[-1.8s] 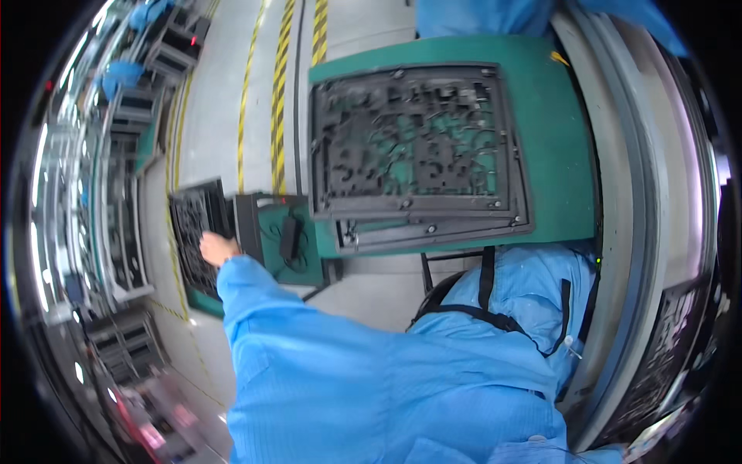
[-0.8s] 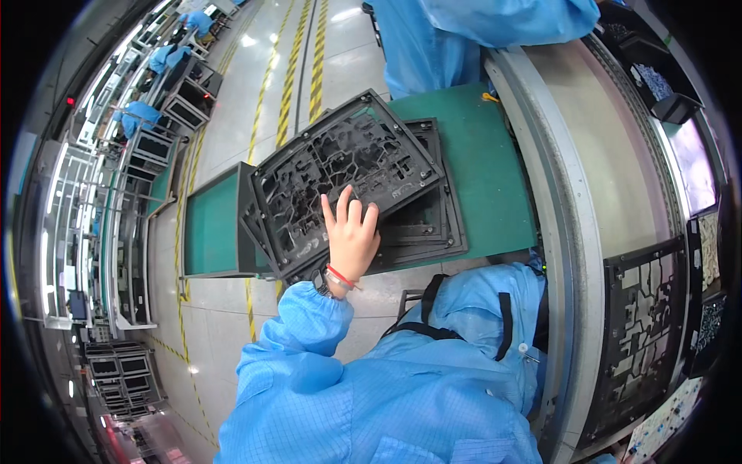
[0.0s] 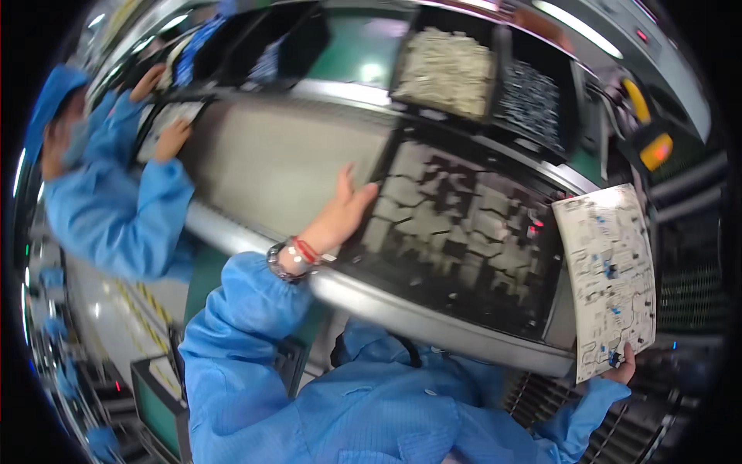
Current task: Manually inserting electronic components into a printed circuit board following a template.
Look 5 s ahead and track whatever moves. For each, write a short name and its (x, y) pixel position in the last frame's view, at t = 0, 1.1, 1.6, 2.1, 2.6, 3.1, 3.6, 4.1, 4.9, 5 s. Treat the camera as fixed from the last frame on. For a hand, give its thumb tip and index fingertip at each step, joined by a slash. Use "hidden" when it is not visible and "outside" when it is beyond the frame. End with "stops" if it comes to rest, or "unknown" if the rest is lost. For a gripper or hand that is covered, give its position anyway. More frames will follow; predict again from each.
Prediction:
black carrier tray with cutouts: (458, 232) (561, 262) stops
white printed circuit board: (607, 278) (535, 262) (524, 260) (563, 261) stops
left hand: (373, 187)/(355, 170) (453, 215)/(444, 172) (455, 231)/(451, 173) (462, 301)/(501, 272) (438, 312)/(476, 285) (442, 293)/(479, 272) (470, 231)/(494, 221) (466, 173)/(486, 147) (468, 164)/(487, 149) (469, 163)/(486, 147)
right hand: (627, 342)/(618, 329) (599, 276)/(599, 255) (582, 281)/(602, 257) (580, 297)/(589, 260) (549, 342)/(550, 307) (570, 319)/(575, 296) (584, 345)/(586, 319) (600, 251)/(595, 230) (620, 233)/(624, 223) (617, 230)/(622, 224)

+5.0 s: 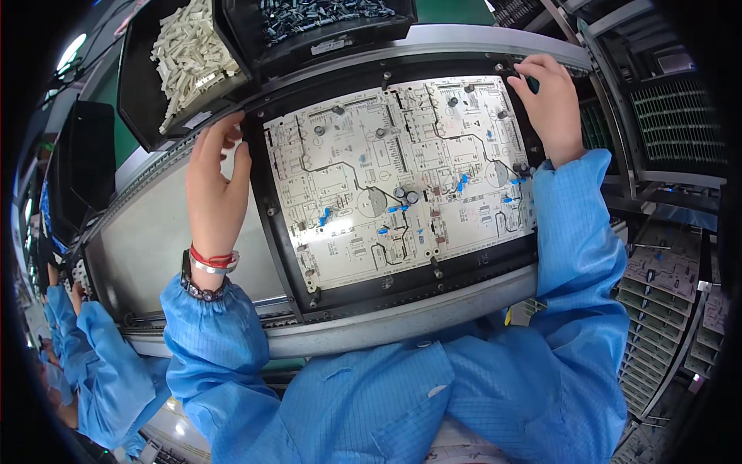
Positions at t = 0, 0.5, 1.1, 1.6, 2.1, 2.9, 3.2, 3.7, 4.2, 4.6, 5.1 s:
small white connector: hidden hidden hidden (210, 82) (257, 99) (329, 174) (338, 171) (349, 166) (433, 161) (488, 132) (474, 132)
small black capacitor: hidden hidden hidden (322, 7) (424, 179) (422, 224) (424, 226) (422, 223) (418, 234) stops
left hand: (239, 147)/(243, 115) (264, 150)/(241, 107) (224, 64)/(235, 48) (227, 81)/(227, 76) (253, 107)/(252, 89) (322, 189)/(332, 165) (330, 185)/(339, 162) (341, 182)/(351, 156) (411, 177)/(438, 145) (470, 153)/(497, 117) (455, 140)/(466, 123)
right hand: (515, 78)/(520, 67) (500, 76)/(493, 71) (328, 24)/(315, 16) (340, 5)/(341, 2) (440, 185)/(414, 173) (441, 225)/(432, 216) (442, 231)/(430, 220) (435, 229)/(433, 219) outside outside outside

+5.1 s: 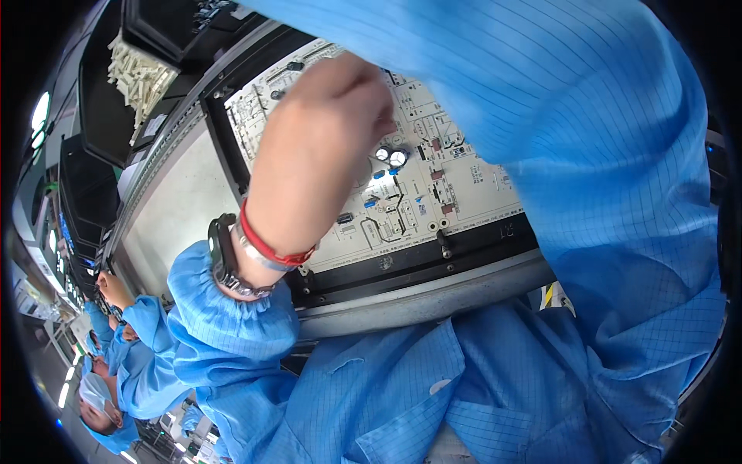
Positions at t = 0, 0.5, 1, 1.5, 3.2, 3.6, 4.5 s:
black carrier tray with cutouts: (380, 162) (380, 162) (380, 162) (380, 162) (380, 162) (380, 162) (318, 117)
white printed circuit board: (383, 160) (383, 160) (383, 160) (383, 160) (383, 160) (383, 160) (317, 115)
small white connector: hidden hidden (162, 88) (144, 102) (491, 86) (461, 91) hidden
small black capacitor: hidden outside (546, 107) (486, 176) (460, 185) stops
left hand: (371, 125)/(378, 106) (154, 82)/(152, 69) (148, 94)/(150, 81) (149, 132)/(146, 80) (492, 107)/(502, 75) (456, 108)/(470, 76) (232, 183)/(233, 161)
right hand: outside outside (552, 122)/(523, 100) (508, 177)/(498, 167) (625, 115)/(626, 97) (618, 130)/(629, 115) (447, 63)/(469, 69)

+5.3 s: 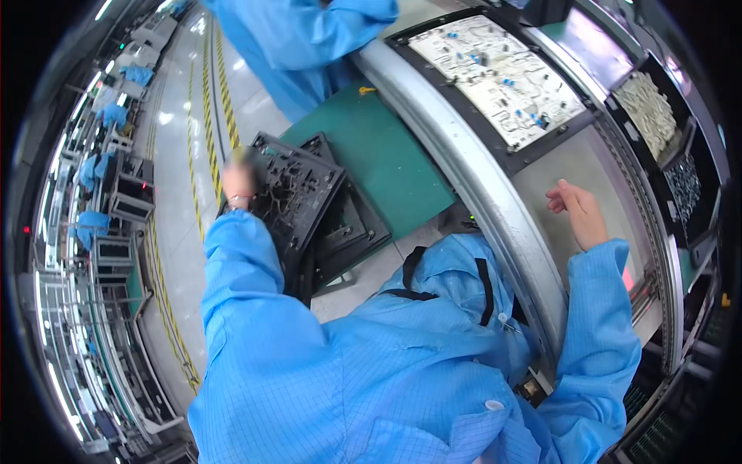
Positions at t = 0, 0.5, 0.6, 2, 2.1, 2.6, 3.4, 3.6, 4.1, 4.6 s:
black carrier tray with cutouts: (290, 200) (340, 198) (417, 197) (592, 298) (593, 299) (600, 315) (595, 304) (593, 302) (592, 301) (590, 292)
left hand: (251, 161)/(241, 166) (280, 132)/(272, 115) (336, 145)/(332, 117) (584, 216)/(584, 223) (582, 219)/(583, 224) (588, 227)/(587, 234) (576, 214)/(574, 226) (573, 213)/(572, 226) (568, 210)/(570, 225) (568, 202)/(570, 218)
right hand: (560, 181)/(549, 197) (549, 189)/(541, 186) (535, 216)/(532, 190) (629, 358)/(619, 345) (629, 356)/(619, 345) (625, 417)/(635, 422) unknown

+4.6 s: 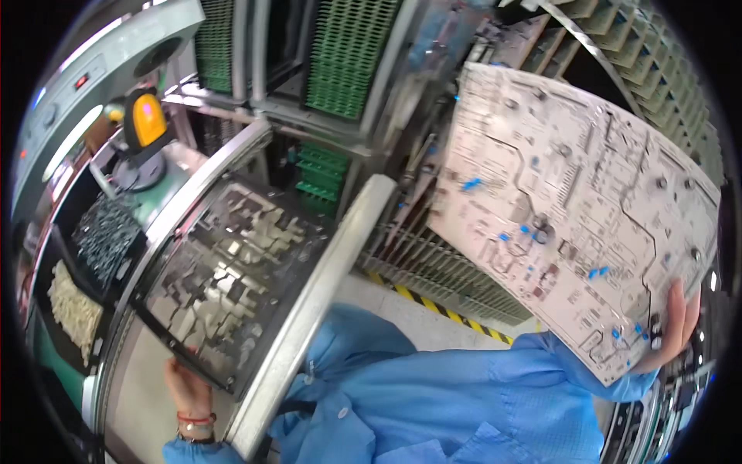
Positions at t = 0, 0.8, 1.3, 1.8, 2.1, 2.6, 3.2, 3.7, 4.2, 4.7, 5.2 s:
black carrier tray with cutouts: (230, 282) (245, 286) (246, 291) (237, 291) (236, 288) (237, 281) stops
white printed circuit board: (574, 215) (246, 161) (245, 139) (225, 123) (264, 143) (273, 231) (268, 241) (264, 256) (243, 281) stops
left hand: (173, 353)/(184, 345) (191, 375)/(199, 361) (198, 375)/(208, 360) (189, 368)/(204, 351) (184, 367)/(200, 348) (182, 341)/(202, 322) (161, 356)/(173, 334) (152, 355)/(150, 340) (257, 372)/(240, 336) (248, 391)/(236, 348) (230, 372)/(221, 344)
right hand: (674, 288)/(679, 260) (296, 171)/(283, 161) (269, 161)/(257, 157) (234, 150)/(228, 144) (315, 164)/(301, 163) (336, 173)/(321, 162) (291, 178)/(278, 169) (288, 191)/(281, 170) (305, 259)/(276, 248) (305, 282)/(293, 283) (327, 232)/(300, 223)

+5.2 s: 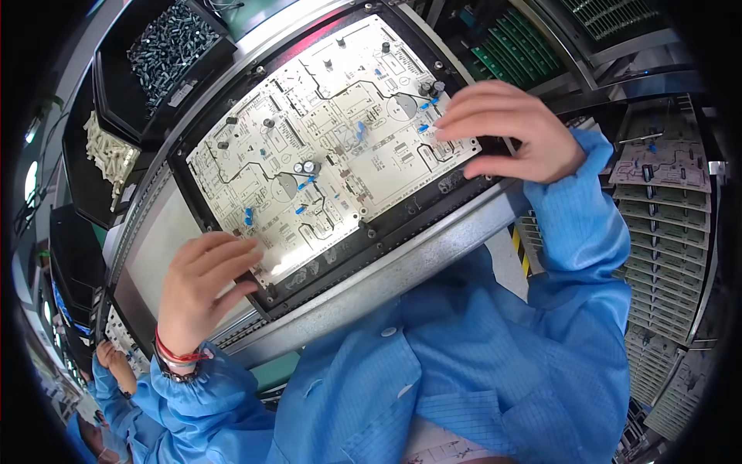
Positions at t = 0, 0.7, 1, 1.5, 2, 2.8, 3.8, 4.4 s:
left hand: (252, 291)/(251, 257) (193, 196)/(177, 160) (200, 199)/(177, 160) (205, 196)/(179, 158) (203, 198)/(179, 158) (208, 195)/(196, 158) (191, 210)/(174, 185) (155, 173)/(136, 149)
right hand: (470, 173)/(439, 140) (497, 158)/(478, 144) (493, 161)/(479, 153) (500, 157)/(479, 154) (390, 126)/(350, 119) (276, 68)/(258, 72) outside (194, 45)/(181, 37)

